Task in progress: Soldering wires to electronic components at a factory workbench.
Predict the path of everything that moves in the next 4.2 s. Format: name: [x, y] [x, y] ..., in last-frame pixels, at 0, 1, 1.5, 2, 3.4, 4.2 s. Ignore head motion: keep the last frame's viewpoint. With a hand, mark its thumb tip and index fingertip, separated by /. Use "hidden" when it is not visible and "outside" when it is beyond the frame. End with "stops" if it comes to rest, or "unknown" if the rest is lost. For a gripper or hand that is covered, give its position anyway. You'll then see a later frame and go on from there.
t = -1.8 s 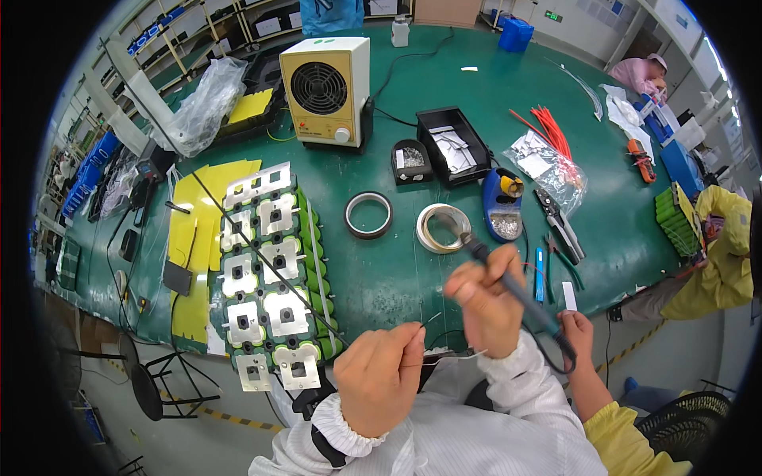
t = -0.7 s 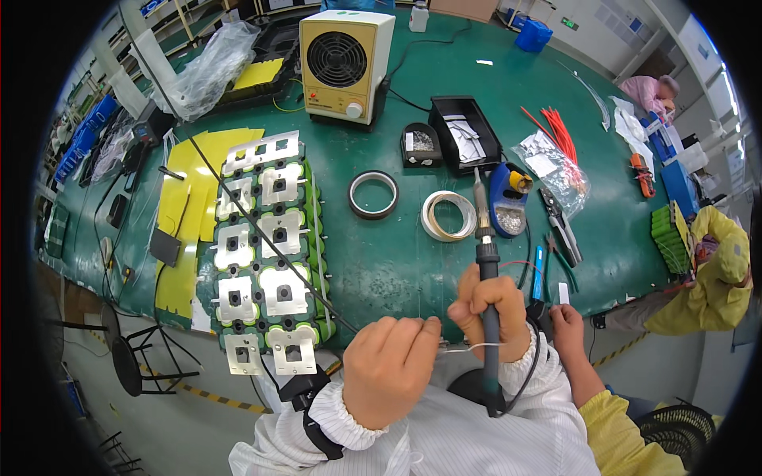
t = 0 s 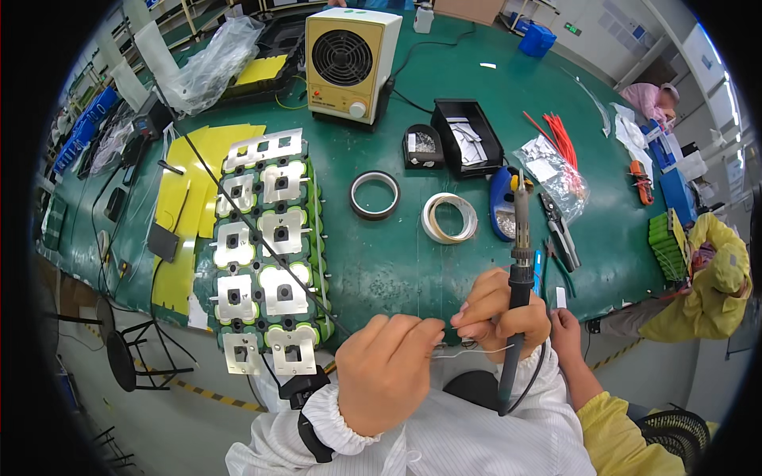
soldering iron: [520, 283] [506, 282] [527, 300] [492, 291] [512, 299] [450, 315]
piece of silver solder wire: [474, 350] [474, 374] [468, 378] [475, 379] [468, 386] [446, 410]
red and black wire lead with connector: [448, 328] [454, 331] [466, 333] [460, 336] [462, 335] [523, 284]
left hand: [426, 338]/[434, 326] [430, 347]/[438, 333] [426, 353]/[430, 344] [415, 355]/[428, 341] [417, 355]/[425, 348] [414, 355]/[416, 359]
right hand: [453, 334]/[492, 325] [451, 329]/[490, 326] [459, 362]/[501, 335] [454, 305]/[479, 298] [452, 364]/[496, 336] [434, 363]/[439, 353]

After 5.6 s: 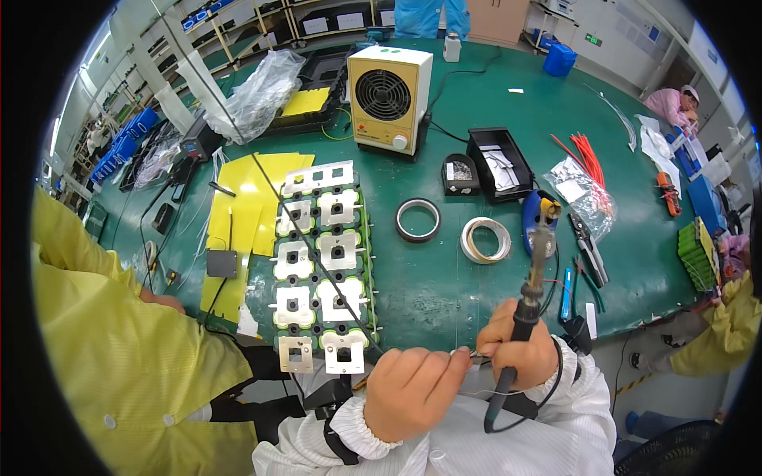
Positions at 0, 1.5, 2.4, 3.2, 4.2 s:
soldering iron: [524, 324] [577, 164] [540, 163] [653, 193] [522, 313]
piece of silver solder wire: [491, 393] hidden hidden [579, 252] hidden
red and black wire lead with connector: [476, 355] [536, 290] [518, 283] [549, 323] [493, 287]
left hand: [453, 366]/[460, 354] [430, 415]/[418, 399] [356, 383]/[360, 382] [542, 319]/[529, 307] [462, 130]/[484, 130]
right hand: [477, 356]/[487, 353] [533, 162]/[555, 159] [513, 160]/[524, 161] [639, 193]/[650, 176] [497, 328]/[515, 318]

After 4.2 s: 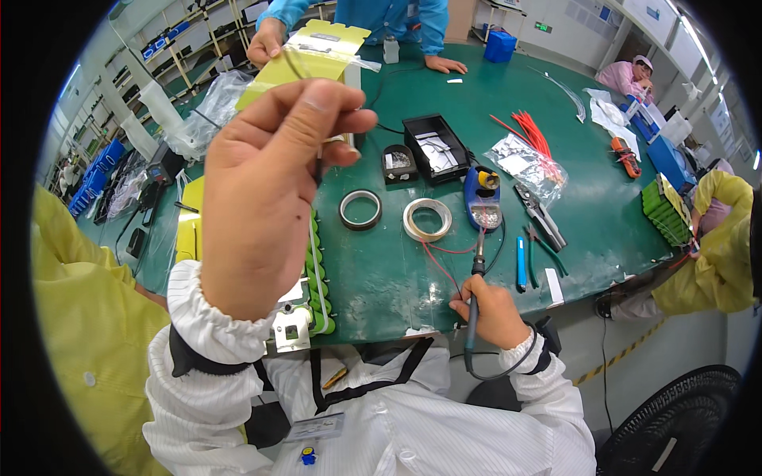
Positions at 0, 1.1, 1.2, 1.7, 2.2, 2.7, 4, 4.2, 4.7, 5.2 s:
soldering iron: [476, 286] [428, 168] [420, 165] [411, 163] [404, 262] [378, 105] [395, 223] [376, 229] [376, 242] [389, 250]
piece of silver solder wire: hidden hidden hidden hidden hidden hidden [341, 360] [337, 356] [333, 339] [371, 329]
red and black wire lead with connector: [443, 264] [429, 290] [424, 288] [400, 282] [376, 317] [370, 304] [342, 318] [327, 320] [318, 313] [354, 306]
small black solder scrap tray: [399, 164] [399, 164] [395, 164] [395, 160] [383, 256] stops
yellow insulation sheet with two gray strips: [304, 62] [304, 62] [304, 62] [304, 62] [304, 62] [245, 103] [276, 195] [270, 204] [282, 209] [275, 212]
left hand: [318, 94]/[351, 94] [399, 371]/[399, 361] [388, 374]/[391, 362] [358, 362]/[360, 347] [353, 375]/[356, 362] [328, 373]/[328, 364] [311, 374]/[310, 355] [307, 371]/[308, 354] [303, 361]/[301, 345] [335, 359]/[333, 334]
right hand: [454, 304]/[470, 291] [423, 181]/[422, 168] [419, 179]/[412, 168] [416, 174]/[407, 165] [408, 277]/[401, 270] [359, 91]/[383, 91] [371, 206]/[386, 210] [355, 216]/[366, 219] [355, 231]/[368, 234] [353, 297]/[383, 273]

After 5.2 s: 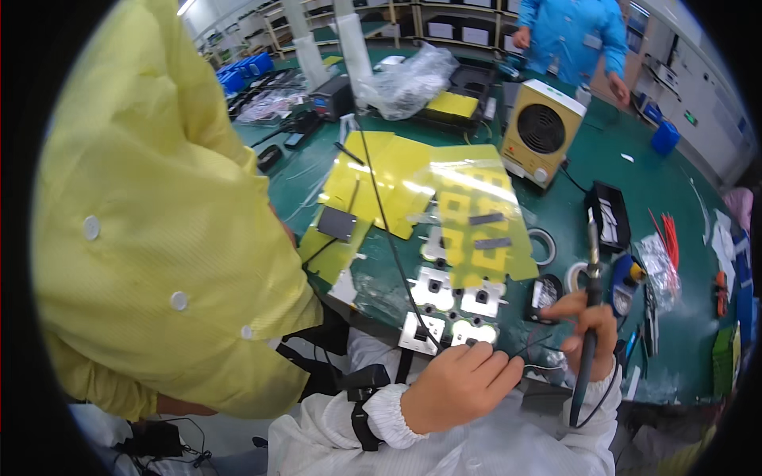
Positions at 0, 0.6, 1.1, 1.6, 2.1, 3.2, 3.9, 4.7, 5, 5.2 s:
soldering iron: [592, 312] [582, 343] [550, 314] [541, 305] [539, 304] [553, 299] [559, 311] [612, 316] [609, 307] [596, 319]
piece of silver solder wire: [542, 367] [551, 394] [564, 361] [540, 365] hidden hidden [539, 323] [543, 315] stops
red and black wire lead with connector: [536, 343] [550, 346] [532, 342] [555, 360] [551, 359] [549, 356] [549, 353] [565, 337] stops
left hand: [492, 380]/[507, 360] [506, 395]/[529, 381] [534, 375]/[546, 362] [520, 350]/[520, 350] [522, 346]/[520, 346] [524, 337]/[525, 338] [527, 337]/[525, 334] [524, 341]/[528, 326] stops
right hand: [549, 338]/[574, 326] [556, 366]/[576, 364] [546, 324]/[552, 319] [546, 320]/[548, 312] [545, 316]/[545, 309] [551, 304]/[552, 298] [549, 322]/[558, 314] [623, 312]/[611, 295] [633, 298]/[616, 288] [616, 299]/[604, 304]

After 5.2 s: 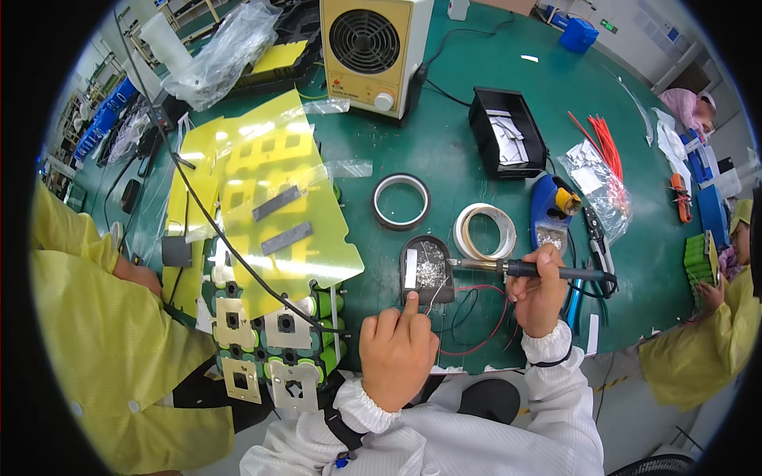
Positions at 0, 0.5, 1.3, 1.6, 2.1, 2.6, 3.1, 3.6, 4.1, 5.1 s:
soldering iron: [530, 269] [530, 271] [532, 269] [531, 271] [532, 269] [608, 248] [582, 215] stops
red and black wire lead with connector: [476, 317] [472, 317] [472, 317] [471, 317] [471, 318] [477, 317] [475, 321] [464, 321] [455, 322] [477, 320]
beige ionizer fan: [374, 52] [374, 52] [374, 52] [374, 52] [374, 52] [374, 52] [374, 52] [388, 57] [422, 58] [462, 48]
left hand: [419, 331]/[418, 316] [418, 330]/[417, 309] [420, 329]/[418, 318] [419, 329]/[418, 325] [417, 329]/[417, 319] [420, 331]/[416, 324] [437, 332]/[433, 332] [437, 337]/[432, 331] [435, 339]/[429, 330] [433, 344]/[426, 348]
right hand: [548, 250]/[532, 258] [539, 252]/[532, 263] [541, 251]/[531, 262] [540, 252]/[532, 263] [541, 251]/[533, 264] [622, 236]/[611, 244] [590, 255]/[563, 211] [425, 102]/[440, 81] [454, 102]/[472, 83] [569, 21]/[575, 9]

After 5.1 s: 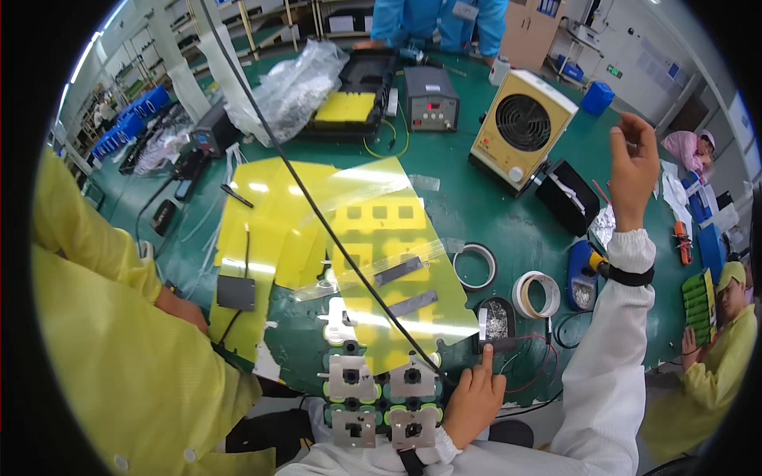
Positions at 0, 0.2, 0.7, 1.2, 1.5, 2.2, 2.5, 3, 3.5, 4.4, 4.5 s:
soldering iron: [602, 268] [602, 268] [602, 268] [602, 268] [602, 268] [615, 278] [601, 334] [535, 329] [598, 318] [555, 341] [556, 341]
red and black wire lead with connector: [530, 363] [528, 364] [530, 363] [531, 363] [528, 355] [526, 357] [526, 360] [512, 382] [526, 360] [521, 364] [521, 364]
left hand: [492, 385]/[487, 388] [494, 390]/[489, 394] [496, 408]/[491, 405] [491, 393]/[487, 394] [486, 375]/[484, 374] [480, 378]/[476, 381] [479, 381]/[477, 384] [484, 380]/[479, 382] [481, 379]/[480, 374] [481, 378]/[480, 362] [481, 378]/[481, 363]
right hand: [621, 130]/[626, 118] [529, 139]/[527, 127] [419, 155]/[425, 145] [501, 167]/[506, 168] [653, 256]/[648, 248] [616, 272]/[612, 265] [590, 334]/[596, 318] [515, 354]/[521, 344] [573, 327]/[587, 291] [559, 330]/[550, 337] [558, 330]/[549, 336]

